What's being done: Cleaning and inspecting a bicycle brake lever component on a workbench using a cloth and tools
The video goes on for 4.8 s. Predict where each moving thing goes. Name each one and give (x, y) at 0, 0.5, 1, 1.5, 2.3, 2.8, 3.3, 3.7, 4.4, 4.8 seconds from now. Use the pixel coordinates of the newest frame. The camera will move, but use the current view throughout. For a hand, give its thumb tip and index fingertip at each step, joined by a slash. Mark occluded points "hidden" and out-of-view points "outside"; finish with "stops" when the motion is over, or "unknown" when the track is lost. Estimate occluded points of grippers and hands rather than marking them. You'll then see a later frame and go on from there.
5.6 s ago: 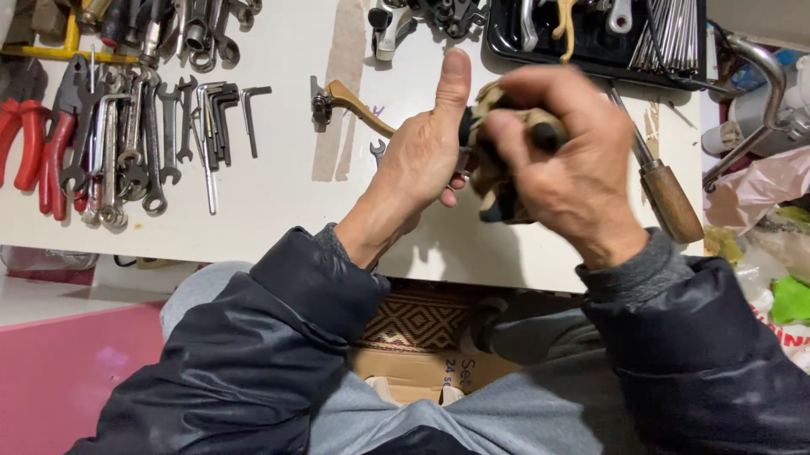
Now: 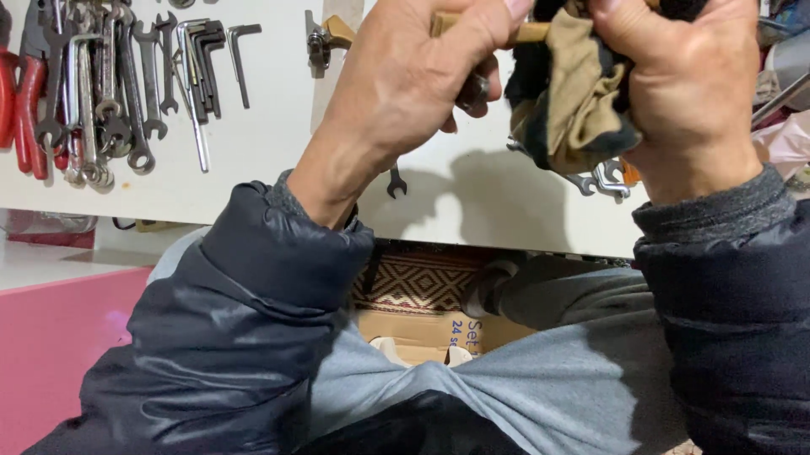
gold brake lever with silver clamp: (487, 35) (473, 44) (492, 47) (501, 82) outside outside (541, 2) (520, 62) (555, 20) (550, 14)
tan and black cloth: (572, 95) (569, 83) (579, 108) (559, 133) (546, 135) (534, 108) (553, 95) (548, 96) (575, 95) (566, 113)
left hand: (518, 6)/(505, 70) outside/(515, 50) (526, 15)/(508, 70) (553, 82)/(508, 80) outside (510, 16)/(541, 36) (517, 33)/(546, 49) (520, 51)/(547, 65) (543, 83)/(559, 98) (533, 79)/(550, 79)
right hand: outside outside/(606, 9) (570, 25)/(588, 30) (541, 53)/(553, 59) (542, 51)/(549, 61) (544, 40)/(554, 8) (586, 0)/(581, 17) (587, 13)/(579, 25) (607, 3)/(627, 7) (587, 50)/(588, 31)

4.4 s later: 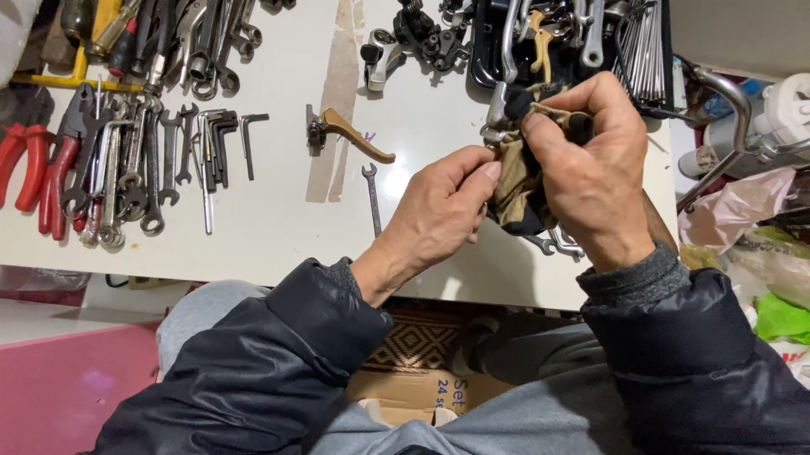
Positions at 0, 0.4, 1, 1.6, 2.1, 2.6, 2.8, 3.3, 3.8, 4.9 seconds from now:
gold brake lever with silver clamp: (499, 124) (495, 119) (494, 127) (497, 122) (500, 119) (481, 120) (465, 105) (480, 127) (488, 123) (481, 115)
tan and black cloth: (519, 177) (512, 191) (516, 196) (519, 190) (535, 167) (523, 183) (535, 173) (530, 178) (504, 196) (524, 147)
left hand: (493, 168)/(509, 178) (486, 165)/(501, 164) (486, 170)/(494, 175) (487, 163)/(498, 159) (481, 151)/(497, 148) (492, 140)/(485, 165) (477, 128)/(474, 154) (469, 129)/(481, 169) (475, 136)/(459, 169) (476, 132)/(462, 166)
right hand: (534, 114)/(548, 118) (523, 146)/(522, 133) (509, 140)/(516, 121) (496, 124)/(509, 115) (537, 110)/(542, 101) (519, 142)/(517, 132) (537, 134)/(538, 121) (543, 119)/(532, 112) (510, 132)/(513, 128) (538, 121)/(547, 97)

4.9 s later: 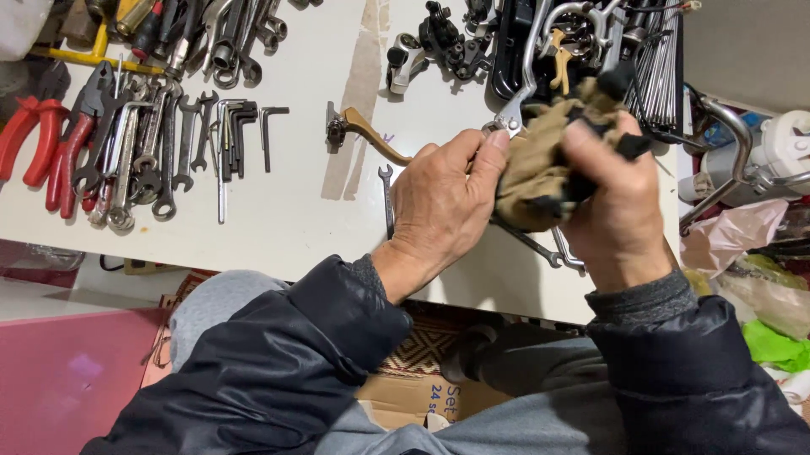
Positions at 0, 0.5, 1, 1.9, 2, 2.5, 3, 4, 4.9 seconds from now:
gold brake lever with silver clamp: (506, 124) (519, 133) (514, 162) (522, 158) (520, 166) (508, 148) (510, 150) (502, 133) (508, 148)
tan and black cloth: (547, 158) (548, 181) (540, 195) (537, 203) (532, 204) (540, 208) (534, 207) (547, 230) (534, 225)
left hand: (501, 140)/(482, 173) (511, 152)/(491, 180) (512, 141)/(516, 173) (513, 137)/(496, 186) (513, 147)/(493, 192) (512, 161)/(500, 191) (513, 168)/(500, 187) (503, 148)/(486, 170) (509, 166)/(487, 184)
right hand: (565, 134)/(572, 111) (553, 140)/(560, 125) (549, 150)/(550, 123) (554, 139)/(556, 129) (547, 143)/(548, 137) (533, 157)/(535, 140) (541, 159)/(535, 142) (541, 174)/(533, 174) (536, 174)/(521, 159)

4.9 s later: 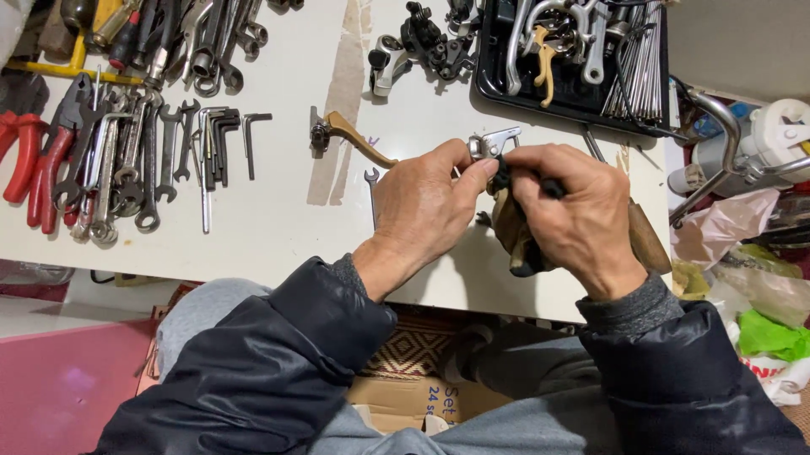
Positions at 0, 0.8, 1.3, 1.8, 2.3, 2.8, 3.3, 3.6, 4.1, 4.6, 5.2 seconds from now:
gold brake lever with silver clamp: (490, 147) (496, 153) (499, 151) (507, 150) (485, 138) (490, 159) (497, 160) (479, 140) (508, 158) (499, 176) (463, 140)
tan and black cloth: (519, 222) (530, 225) (531, 226) (533, 221) (518, 205) (521, 208) (525, 212) (520, 229) (541, 217) (531, 207) (470, 222)
left hand: (490, 164)/(471, 183) (501, 174)/(480, 187) (502, 175)/(483, 185) (510, 174)/(489, 182) (499, 158)/(472, 177) (500, 167)/(476, 185) (504, 171)/(475, 190) (486, 142)/(474, 166) (513, 175)/(498, 187) (502, 200)/(493, 206) (479, 167)/(465, 160)
right hand: (519, 171)/(504, 157) (513, 170)/(513, 164) (507, 173)/(511, 167) (512, 171)/(515, 166) (529, 151)/(530, 153) unknown

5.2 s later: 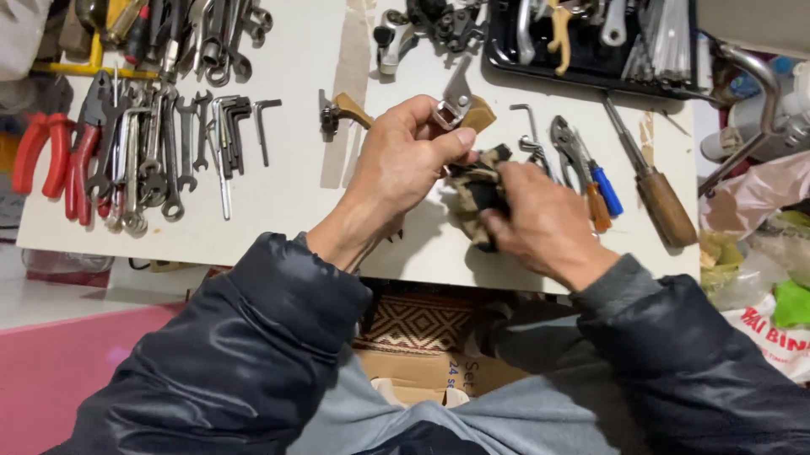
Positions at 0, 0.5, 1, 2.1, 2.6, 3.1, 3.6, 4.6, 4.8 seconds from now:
gold brake lever with silver clamp: (462, 111) (452, 98) (471, 112) (481, 126) (470, 137) (476, 126) (495, 109) (476, 121) (484, 124)
tan and black cloth: (481, 196) (496, 174) (498, 150) (510, 157) (502, 157) (499, 155) (500, 155) (511, 155) (515, 157)
left hand: (478, 136)/(466, 132) (461, 122)/(456, 118) (473, 140)/(474, 131) (482, 155)/(484, 144) (469, 99)/(478, 142) (473, 104)/(473, 145) (494, 113)/(484, 131) (459, 85)/(463, 115) (470, 85)/(483, 113)
right hand: (483, 218)/(499, 177) (497, 181)/(513, 158) (497, 132)/(513, 109) (510, 103)/(516, 105) (497, 115)/(502, 108) (504, 119)/(510, 99) (508, 125)/(518, 95) (507, 117)/(519, 92) (504, 109)/(520, 81)

